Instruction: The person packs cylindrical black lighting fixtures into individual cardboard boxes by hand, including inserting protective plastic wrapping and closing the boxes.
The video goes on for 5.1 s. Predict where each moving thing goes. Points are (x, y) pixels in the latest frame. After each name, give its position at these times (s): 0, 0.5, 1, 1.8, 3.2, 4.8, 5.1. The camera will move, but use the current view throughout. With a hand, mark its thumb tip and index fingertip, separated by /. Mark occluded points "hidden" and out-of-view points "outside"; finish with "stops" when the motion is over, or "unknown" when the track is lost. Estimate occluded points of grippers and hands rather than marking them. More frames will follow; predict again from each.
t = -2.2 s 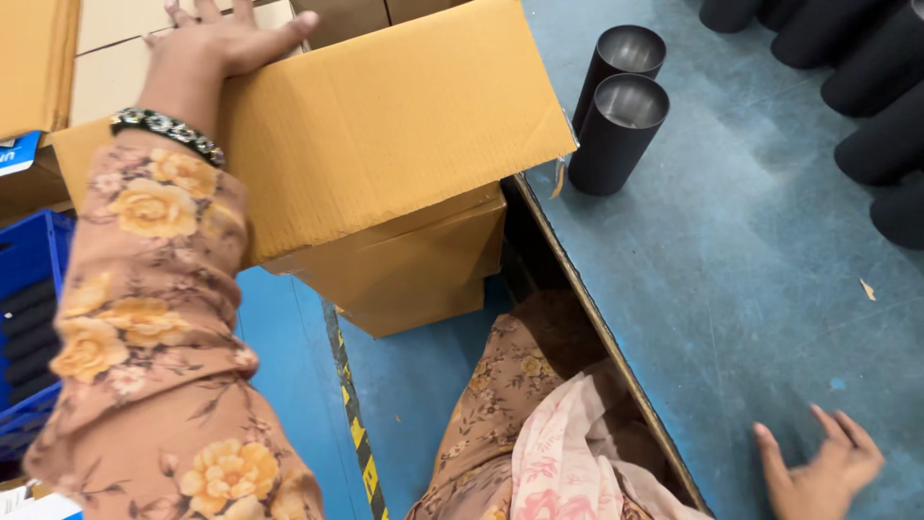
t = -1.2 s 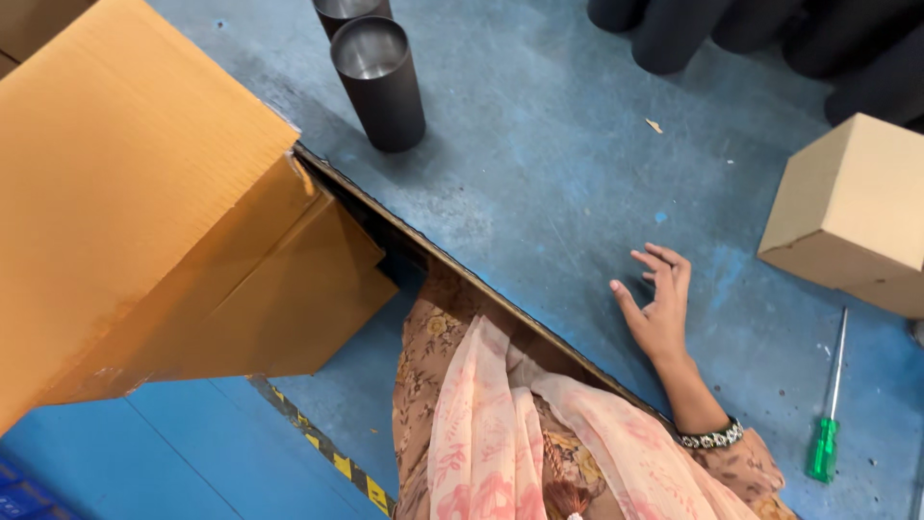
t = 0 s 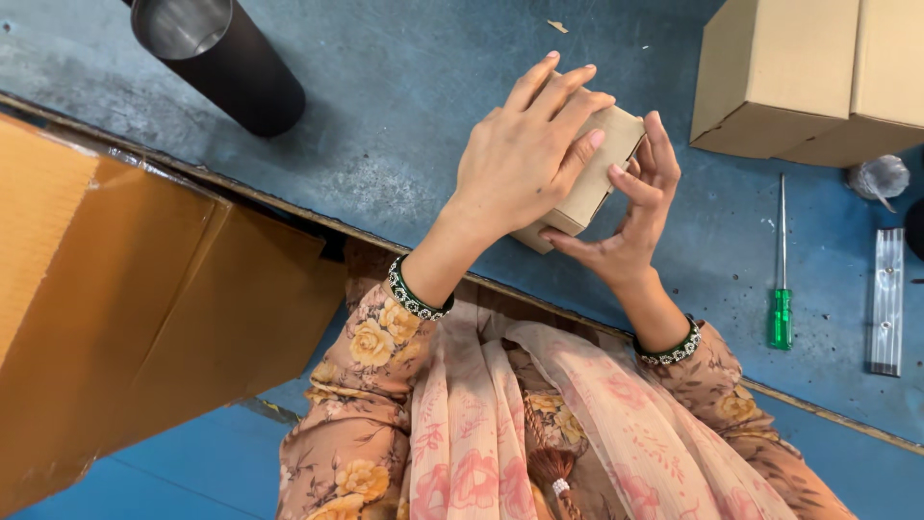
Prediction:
small brown cardboard box: (580, 176) (586, 158) (550, 161) (554, 164) (546, 178) (534, 161) (559, 211)
black cylindrical light fixture: hidden hidden hidden hidden (552, 171) (546, 174) (578, 122)
clear plastic bag: hidden hidden hidden hidden (526, 171) (505, 160) (547, 180)
left hand: (596, 134)/(603, 96) (615, 189)/(609, 95) (423, 27)/outside (556, 213)/(559, 170) (476, 204)/(464, 195) (539, 247)/(554, 221) (558, 252)/(503, 160)
right hand: (539, 228)/(616, 169) (551, 227)/(641, 180) (543, 222)/(641, 162) (592, 182)/(619, 128) (627, 119)/(634, 76) (610, 195)/(568, 202) (662, 155)/(631, 158)

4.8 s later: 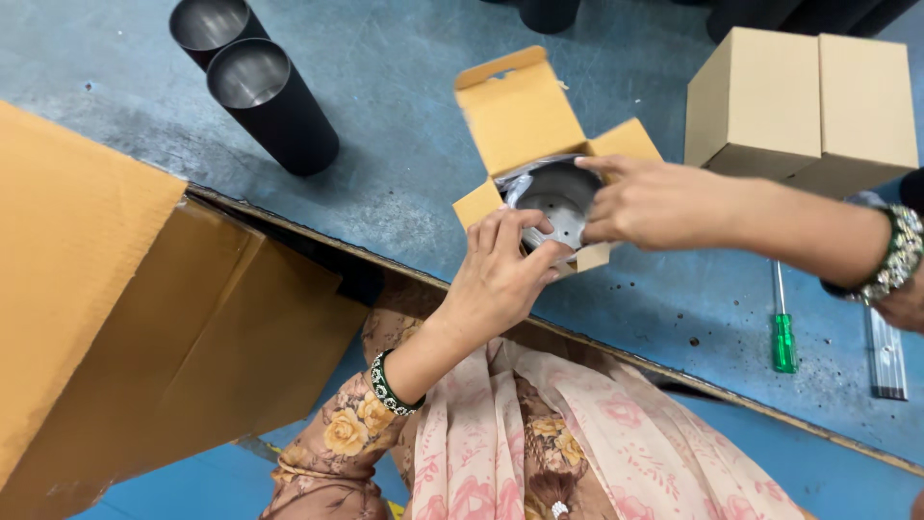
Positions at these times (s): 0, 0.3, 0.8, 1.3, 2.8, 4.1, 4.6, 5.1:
small brown cardboard box: (549, 195) (572, 237) (582, 226) (563, 238) (528, 216) (540, 224) (536, 220) (530, 222)
black cylindrical light fixture: (560, 207) (591, 159) (769, 57) outside (426, 79) stops
clear plastic bag: (523, 195) (559, 213) (602, 209) (557, 254) (556, 253) (556, 253) (556, 253) hidden
left hand: (553, 273)/(567, 248) (571, 275)/(524, 190) (569, 248)/(569, 182) (550, 325)/(521, 294) (397, 157)/(436, 139) (532, 257)/(519, 206) (526, 272)/(533, 235) (540, 297)/(537, 263)
right hand: (618, 227)/(580, 234) (663, 191)/(636, 193) (833, 75)/(815, 59) outside (627, 198)/(591, 171) (557, 294)/(580, 262) (542, 293)/(559, 305) (561, 292)/(574, 298)

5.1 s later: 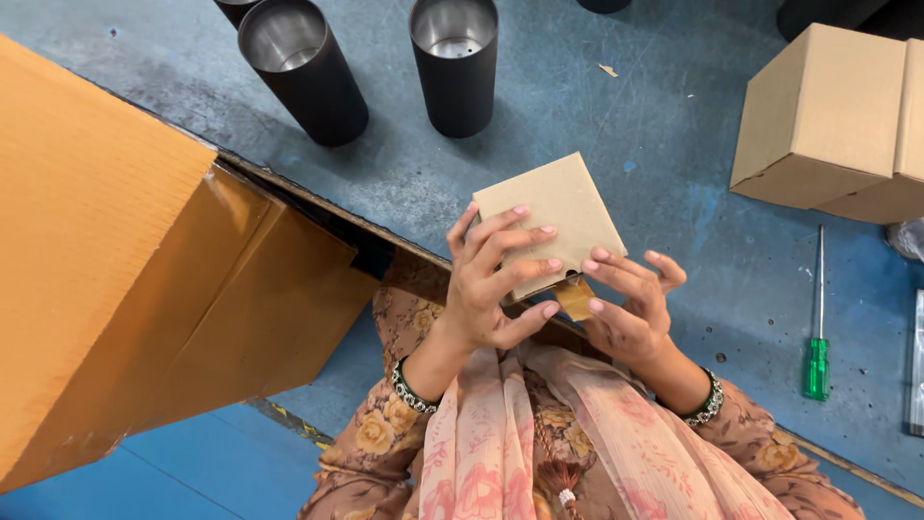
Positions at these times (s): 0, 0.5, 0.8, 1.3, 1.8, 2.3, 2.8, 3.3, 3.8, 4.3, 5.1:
small brown cardboard box: (552, 224) (548, 224) (549, 221) (540, 216) (482, 249) (683, 167) (755, 111) (776, 80) (769, 61) (769, 61) (748, 30)
small brown cardboard box: (820, 116) (820, 116) (820, 116) (820, 116) (820, 116) (820, 116) (820, 116) (820, 116) outside (823, 72) (823, 72)
small brown cardboard box: (907, 144) (907, 144) (907, 144) (907, 144) (907, 144) (907, 144) (907, 144) (907, 144) (907, 144) outside (919, 100)
left hand: (557, 303)/(555, 267) (538, 290)/(550, 267) (538, 290)/(550, 268) (537, 279)/(546, 261) (520, 270)/(529, 259) (411, 274)/(413, 255) (472, 290)/(474, 275) (470, 297)/(469, 281) (467, 300)/(465, 284) (468, 297)/(467, 281) (447, 305)/(446, 289)
right hand: (577, 297)/(590, 304) (559, 302)/(561, 288) (561, 298)/(563, 299) (563, 279)/(567, 285) (531, 285)/(475, 191) (643, 252)/(707, 209) (672, 185)/(702, 156) (707, 146)/(749, 98) (746, 120)/(805, 77) (870, 115)/(903, 102) (706, 95)/(691, 60)

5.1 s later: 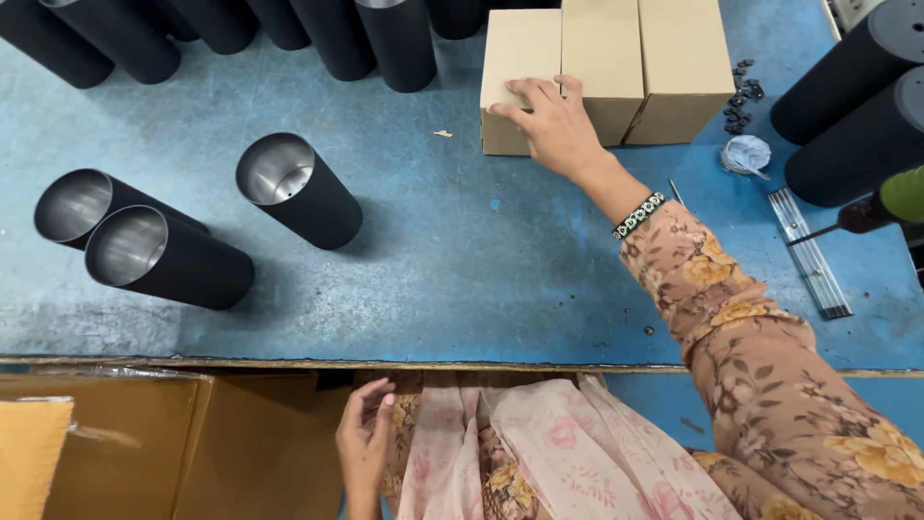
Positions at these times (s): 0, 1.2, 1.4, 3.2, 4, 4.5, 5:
small brown cardboard box: (520, 75) (504, 88) stops
small brown cardboard box: hidden outside outside hidden (461, 271) (475, 268) (465, 261)
left hand: (389, 396)/(384, 381) outside outside unknown
right hand: (523, 128)/(494, 110) (493, 330)/(479, 307) (486, 334)/(474, 311) (491, 317)/(489, 290) (467, 321)/(479, 268) (496, 306)/(523, 284) (497, 295)/(522, 266)

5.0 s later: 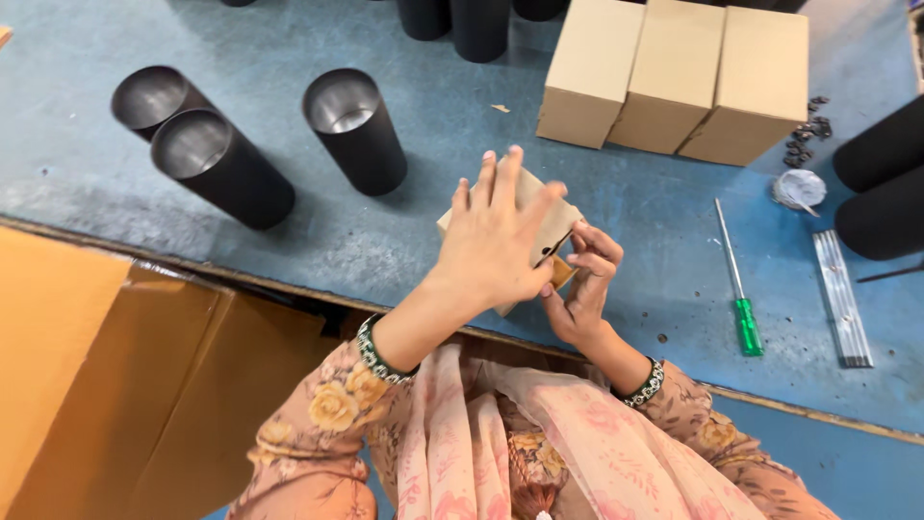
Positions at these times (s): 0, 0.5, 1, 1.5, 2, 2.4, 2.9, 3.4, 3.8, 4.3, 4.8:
small brown cardboard box: (520, 238) (499, 237) (505, 239) (501, 232) (505, 229) (501, 229) (501, 232) (497, 239) (506, 235) (526, 247) (528, 244)
black cylindrical light fixture: hidden hidden hidden hidden (490, 238) (490, 238) (490, 238) (490, 238) (509, 246) (519, 249) (510, 244)
clear plastic bag: hidden (534, 255) (534, 255) (534, 255) (534, 255) (534, 255) (501, 248) (473, 252) (482, 217) stops
left hand: (551, 266)/(556, 183) (398, 123)/(414, 81) (422, 223)/(420, 202) (506, 247)/(482, 193) (508, 276)/(490, 238) (478, 324)/(461, 290) (503, 232)/(498, 196) (441, 208)/(444, 208) (552, 236)/(535, 229) (498, 292)/(501, 282) (518, 291)/(517, 274)
right hand: (542, 278)/(573, 254) (538, 280)/(564, 262) (561, 284)/(586, 249) (524, 220)/(522, 153) (568, 171)/(563, 146) (567, 182)/(554, 174) (525, 260)/(525, 220) (509, 296)/(521, 292) (516, 298)/(554, 246) (551, 311)/(609, 194) (519, 353)/(625, 252)

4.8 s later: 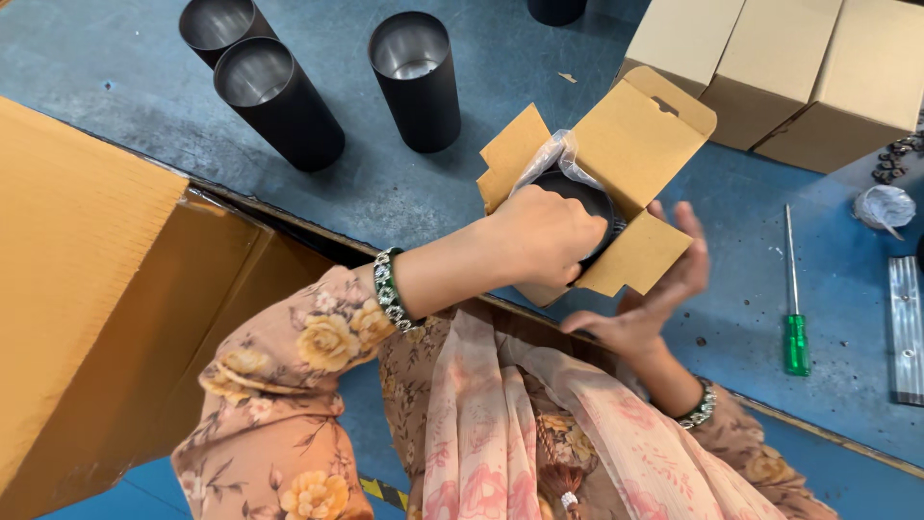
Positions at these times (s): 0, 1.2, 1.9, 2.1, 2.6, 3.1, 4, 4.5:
small brown cardboard box: (589, 217) (564, 212) (566, 209) (564, 210) (572, 210) (569, 212) (568, 201) (553, 207)
black cylindrical light fixture: (414, 81) (414, 81) (414, 81) (414, 81) (412, 56) (347, 45) (300, 6) (300, 6)
black cylindrical light fixture: (570, 214) (219, 67) (324, 69) (314, 46) outside stops
clear plastic bag: (560, 162) (560, 162) (560, 162) (560, 162) (560, 162) (560, 162) (544, 173) (561, 234)
left hand: (567, 264)/(567, 247) (208, 117)/(179, 104) (364, 66)/(360, 57) (353, 46)/(355, 17) (440, 83)/(447, 46) (378, 65)/(378, 26) (532, 254)/(506, 93) (533, 243)/(526, 229)
right hand: (560, 326)/(695, 238) (548, 296)/(657, 259) (555, 291)/(662, 243) (554, 292)/(663, 242) (564, 298)/(636, 231) (558, 299)/(647, 227) (543, 288)/(639, 217) (541, 290)/(600, 228)

